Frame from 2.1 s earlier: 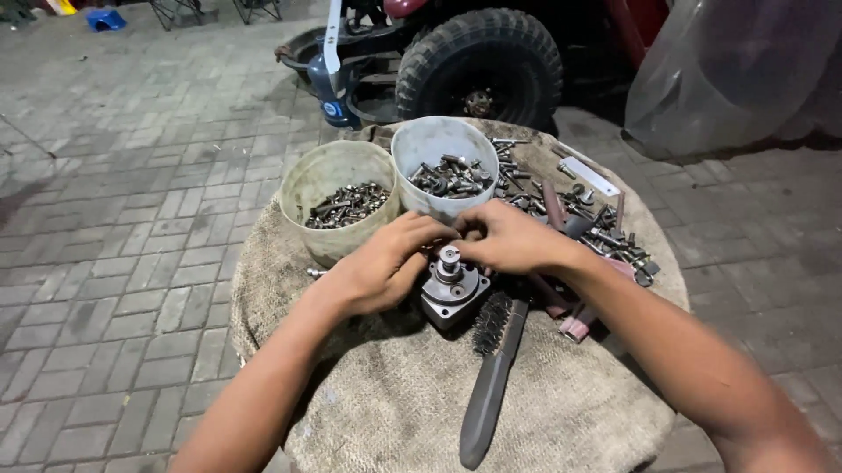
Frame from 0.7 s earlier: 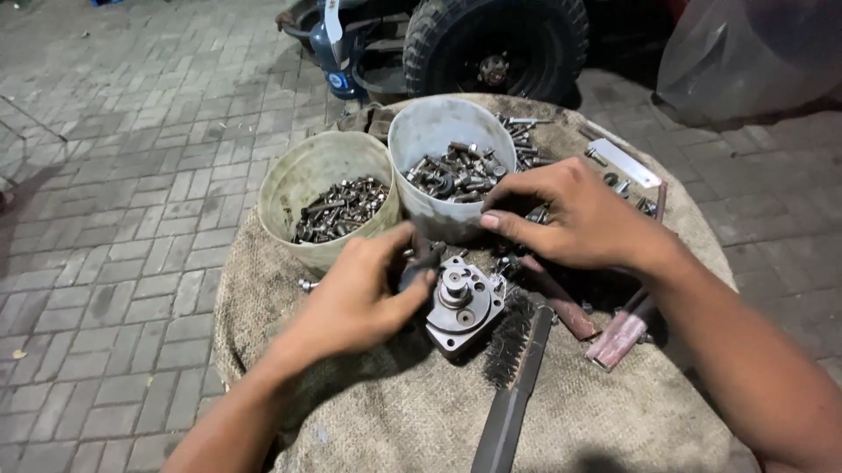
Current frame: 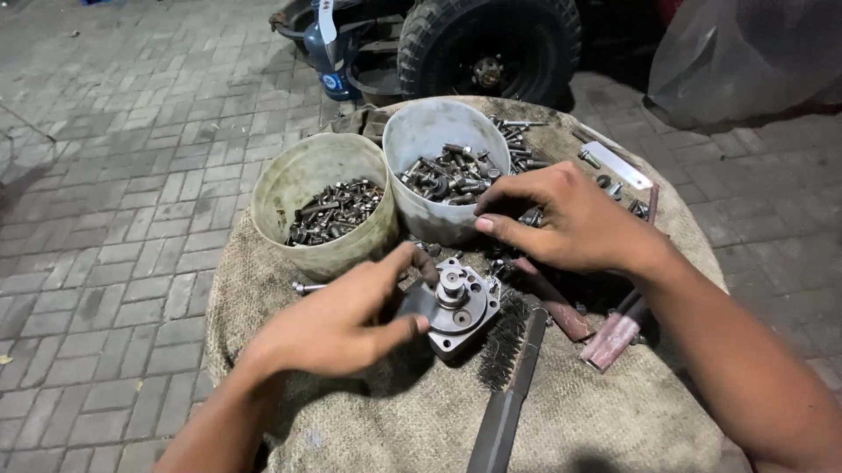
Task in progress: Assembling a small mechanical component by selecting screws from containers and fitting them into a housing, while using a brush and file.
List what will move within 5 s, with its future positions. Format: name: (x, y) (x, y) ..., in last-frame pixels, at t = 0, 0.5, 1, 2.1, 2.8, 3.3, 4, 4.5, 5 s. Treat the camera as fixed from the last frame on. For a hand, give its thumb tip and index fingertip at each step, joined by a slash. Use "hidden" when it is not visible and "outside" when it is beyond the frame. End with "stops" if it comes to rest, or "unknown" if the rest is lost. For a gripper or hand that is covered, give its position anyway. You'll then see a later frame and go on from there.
small folded piece of grey sandpaper: (416, 305) (396, 284) (421, 310) (422, 306) (430, 317) (429, 326) (430, 328) (437, 330) (430, 322)
left hand: (425, 325)/(432, 277) (408, 299)/(439, 256) (401, 309)/(410, 292) (408, 315)/(416, 294) (424, 318)/(418, 310) (409, 319)/(402, 322) (417, 324)/(414, 321) (415, 331)/(407, 327) (422, 319)/(409, 320)
right hand: (487, 216)/(479, 215) (496, 219)/(484, 206) (498, 215)/(489, 200) (499, 221)/(490, 205) stops

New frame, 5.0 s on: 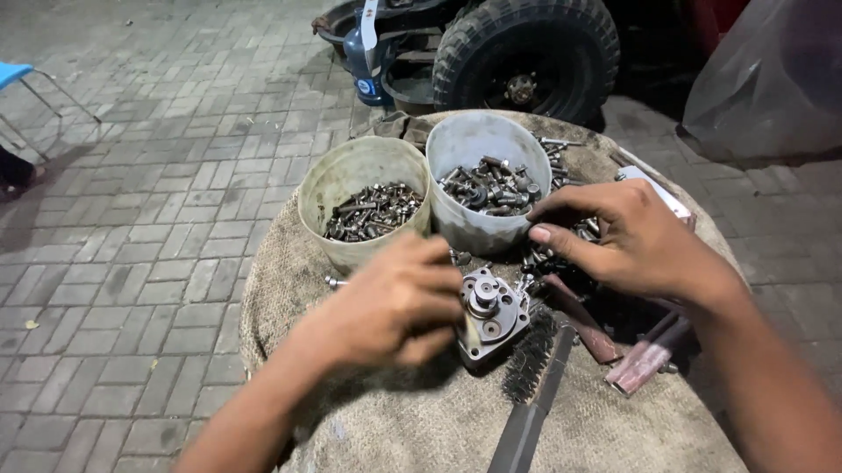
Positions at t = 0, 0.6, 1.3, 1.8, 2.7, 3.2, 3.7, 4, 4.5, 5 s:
small folded piece of grey sandpaper: (460, 328) (494, 345) (477, 343) (485, 332) (499, 311) (506, 300) (495, 325) (496, 337) (483, 276) (480, 309)
left hand: (454, 324)/(440, 324) (473, 355)/(461, 340) (468, 348)/(458, 324) (492, 334)/(493, 309) (476, 295)/(481, 264) (478, 297)/(484, 267) (476, 301)/(478, 263) (472, 299)/(477, 264) (478, 311)/(467, 289) (465, 318)/(473, 284)
right hand: (544, 239)/(530, 217) (544, 239)/(533, 217) (531, 252)/(522, 234) (530, 355)/(506, 324) (528, 325)/(509, 309) (536, 328)/(520, 309) (519, 341)/(516, 332) (520, 355)/(512, 350) (517, 304)/(491, 282) (503, 340)/(473, 318)

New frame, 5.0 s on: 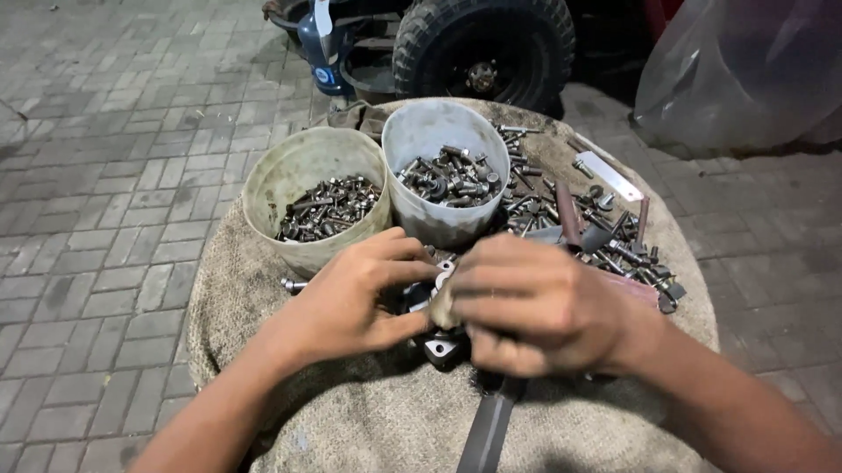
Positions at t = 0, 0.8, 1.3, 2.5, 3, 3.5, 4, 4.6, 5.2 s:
small folded piece of grey sandpaper: (443, 305) (432, 300) (430, 290) (485, 286) (484, 284) (477, 297) (467, 300) (464, 323) (462, 323)
right hand: (467, 336)/(437, 315) (455, 323)/(438, 306) (455, 308)/(448, 290) (492, 312)/(473, 262) (485, 304)/(479, 264) (492, 312)/(487, 304) (492, 300)/(478, 294) (499, 341)/(473, 324) (498, 340)/(473, 321)

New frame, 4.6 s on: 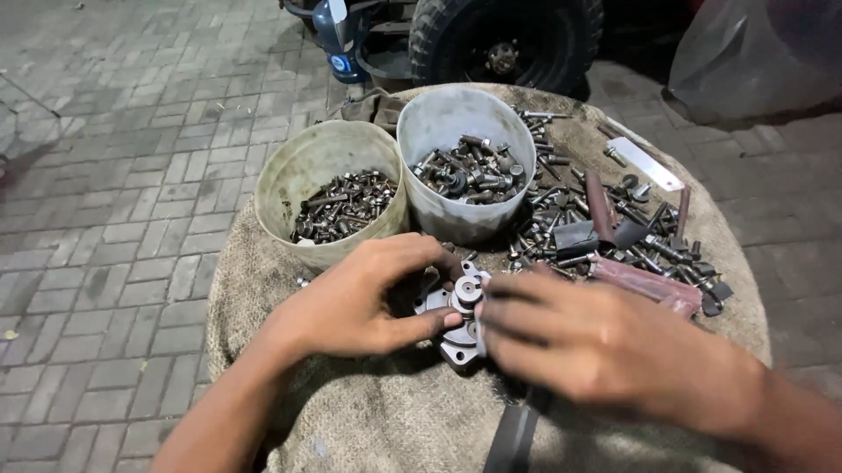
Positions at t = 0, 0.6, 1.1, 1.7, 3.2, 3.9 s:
small folded piece of grey sandpaper: (480, 331) (477, 331) (488, 286) (483, 275) (483, 311) hidden
right hand: (518, 350)/(489, 332) (517, 349)/(490, 328) (510, 297)/(489, 293) (512, 302)/(508, 286) (525, 356)/(488, 324) (521, 367)/(483, 335)

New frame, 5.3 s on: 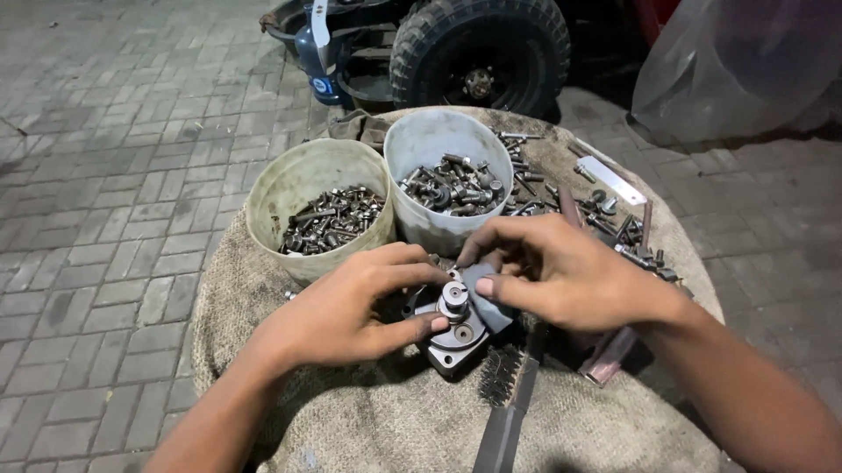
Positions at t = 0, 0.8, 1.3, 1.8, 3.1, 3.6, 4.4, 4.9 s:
small folded piece of grey sandpaper: (487, 298) (485, 334) (486, 341) (483, 348) (482, 316) (482, 340) (502, 296) (475, 315)
right hand: (488, 289)/(466, 275) (468, 304)/(470, 305) (474, 311)/(477, 311) (480, 321)/(478, 320) (477, 290)/(480, 285) (489, 309)/(463, 276) (513, 318)/(480, 267) (502, 324)/(472, 304)

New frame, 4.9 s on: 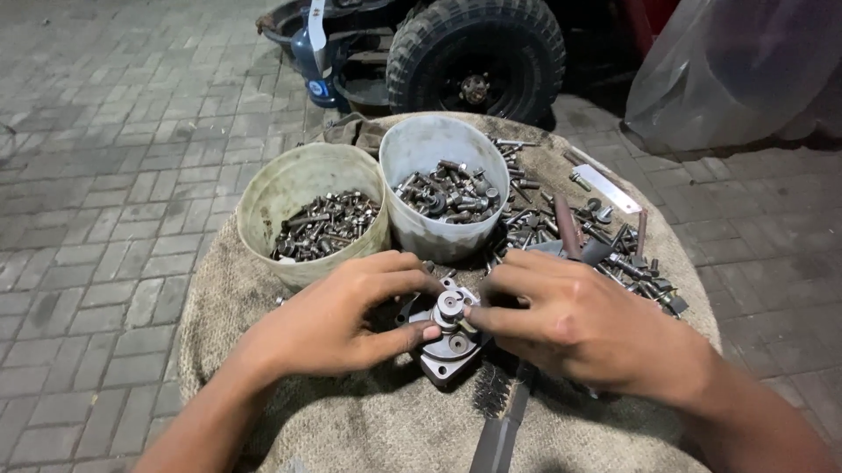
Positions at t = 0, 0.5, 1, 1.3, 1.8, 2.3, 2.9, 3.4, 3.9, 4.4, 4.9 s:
left hand: (429, 335)/(437, 295) (428, 337)/(437, 297) (430, 338)/(436, 297) (427, 339)/(439, 297) (426, 339)/(435, 296) (427, 338)/(439, 298) (428, 341)/(440, 300) (424, 335)/(435, 298) (425, 311)/(428, 289) (420, 306)/(423, 285) (418, 304)/(420, 281)
right hand: (497, 334)/(467, 313) (494, 330)/(468, 310) (494, 343)/(465, 322) (493, 329)/(468, 312) (497, 343)/(465, 325) (497, 327)/(461, 317) (521, 332)/(473, 328) (525, 346)/(478, 340) (511, 357)/(472, 349) (498, 382)/(466, 363) (495, 365)/(458, 349)

